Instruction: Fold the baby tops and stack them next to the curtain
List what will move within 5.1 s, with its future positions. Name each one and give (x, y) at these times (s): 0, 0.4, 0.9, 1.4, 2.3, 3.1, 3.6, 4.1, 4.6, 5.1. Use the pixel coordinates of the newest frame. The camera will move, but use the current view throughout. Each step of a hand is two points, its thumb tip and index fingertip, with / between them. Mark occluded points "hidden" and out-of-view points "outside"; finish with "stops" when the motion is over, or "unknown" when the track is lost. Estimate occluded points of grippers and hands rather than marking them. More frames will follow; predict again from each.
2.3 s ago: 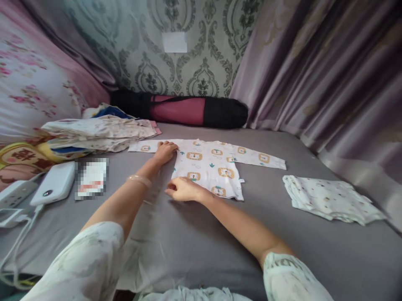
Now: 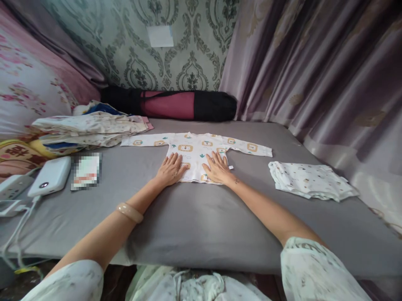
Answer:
white lion-print baby top: (197, 156) (197, 156) (197, 156) (197, 156) (197, 156) (197, 156) (200, 156) (200, 155) (201, 153) (202, 150)
left hand: (187, 166)/(182, 157) (187, 167)/(182, 157) (194, 175)/(192, 162) (187, 164)/(184, 156) (192, 141)/(189, 136) (191, 141)/(189, 136) unknown
right hand: (203, 165)/(206, 155) (203, 165)/(206, 155) (196, 174)/(194, 164) (210, 159)/(214, 151) (204, 140)/(207, 135) (251, 147)/(252, 146) (266, 152)/(269, 150) (261, 139)/(261, 139) (251, 132)/(255, 130) (262, 129)/(264, 129)

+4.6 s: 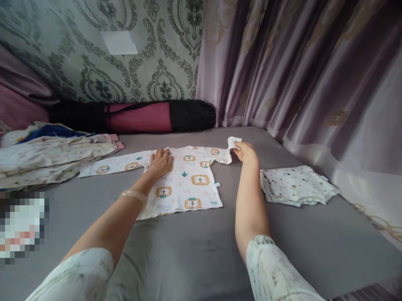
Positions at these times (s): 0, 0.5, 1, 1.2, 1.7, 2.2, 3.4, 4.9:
left hand: (171, 157)/(168, 150) (205, 156)/(207, 155) (211, 161)/(207, 151) (213, 162)/(208, 151) (215, 165)/(208, 148) (204, 153)/(199, 147) (172, 158)/(175, 150) (162, 160)/(163, 153)
right hand: (233, 141)/(237, 139) (243, 137)/(246, 137) (254, 135)/(255, 133) (252, 131)/(253, 130) (231, 124)/(231, 122) (219, 125)/(220, 124) (214, 134)/(210, 137) (196, 155)/(200, 148)

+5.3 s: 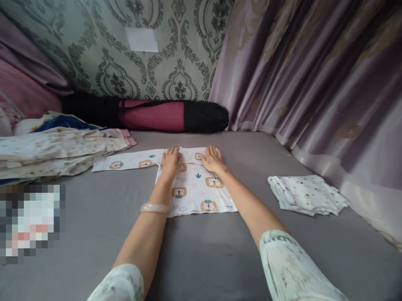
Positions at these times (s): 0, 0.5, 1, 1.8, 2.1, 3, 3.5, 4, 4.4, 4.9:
left hand: (180, 155)/(180, 149) (181, 160)/(180, 156) (178, 159)/(179, 156) (176, 160)/(179, 158) (176, 160)/(179, 159) (163, 158)/(165, 152) (163, 158)/(164, 151) (167, 157)/(170, 149) (171, 161)/(174, 152) (173, 159)/(176, 153)
right hand: (201, 154)/(208, 148) (202, 155)/(210, 149) (203, 152)/(209, 147) (192, 154)/(195, 148) unknown

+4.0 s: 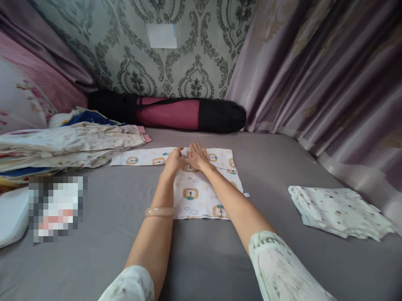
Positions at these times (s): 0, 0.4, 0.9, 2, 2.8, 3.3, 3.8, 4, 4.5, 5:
left hand: (180, 156)/(183, 148) (184, 160)/(187, 152) (185, 159)/(189, 152) (197, 160)/(190, 153) (142, 156)/(139, 152) (126, 158)/(116, 159) (121, 139)/(119, 136) (120, 129)/(121, 124) (133, 116)/(131, 116) (185, 127)/(183, 130)
right hand: (188, 151)/(190, 144) (191, 155)/(191, 148) (203, 152)/(207, 146) (223, 157)/(227, 150) (203, 153)/(204, 146) (178, 155)/(177, 154) (172, 157)/(176, 153) (170, 163)/(175, 152) (169, 160)/(174, 147) (211, 148)/(203, 150)

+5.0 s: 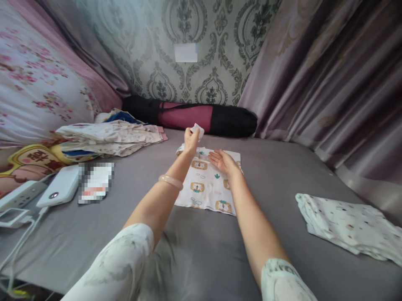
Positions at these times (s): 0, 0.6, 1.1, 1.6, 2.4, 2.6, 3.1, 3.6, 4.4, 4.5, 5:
left hand: (198, 129)/(196, 131) (199, 142)/(201, 140) (189, 154)/(191, 147) (188, 159)/(191, 152) (206, 154)/(210, 150) (209, 156)/(209, 151) (209, 157)/(209, 150) (202, 155)/(198, 149) (198, 154)/(196, 148) stops
right hand: (220, 149)/(212, 150) (223, 146)/(216, 148) (226, 151)/(225, 147) (231, 157)/(232, 152) (213, 156)/(212, 150) (212, 157)/(211, 150) (212, 159)/(210, 153) (217, 157)/(221, 152) (226, 157)/(227, 151) stops

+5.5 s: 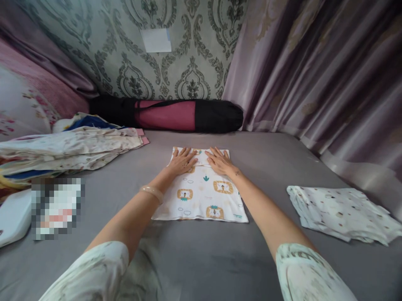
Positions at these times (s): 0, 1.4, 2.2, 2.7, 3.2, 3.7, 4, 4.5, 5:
right hand: (209, 159)/(206, 153) (213, 160)/(212, 152) (207, 177)/(203, 166) (204, 194)/(199, 180) (197, 218)/(191, 200) (204, 223)/(196, 213) (199, 225)/(195, 216) (217, 208)/(210, 209) (246, 205)/(232, 202)

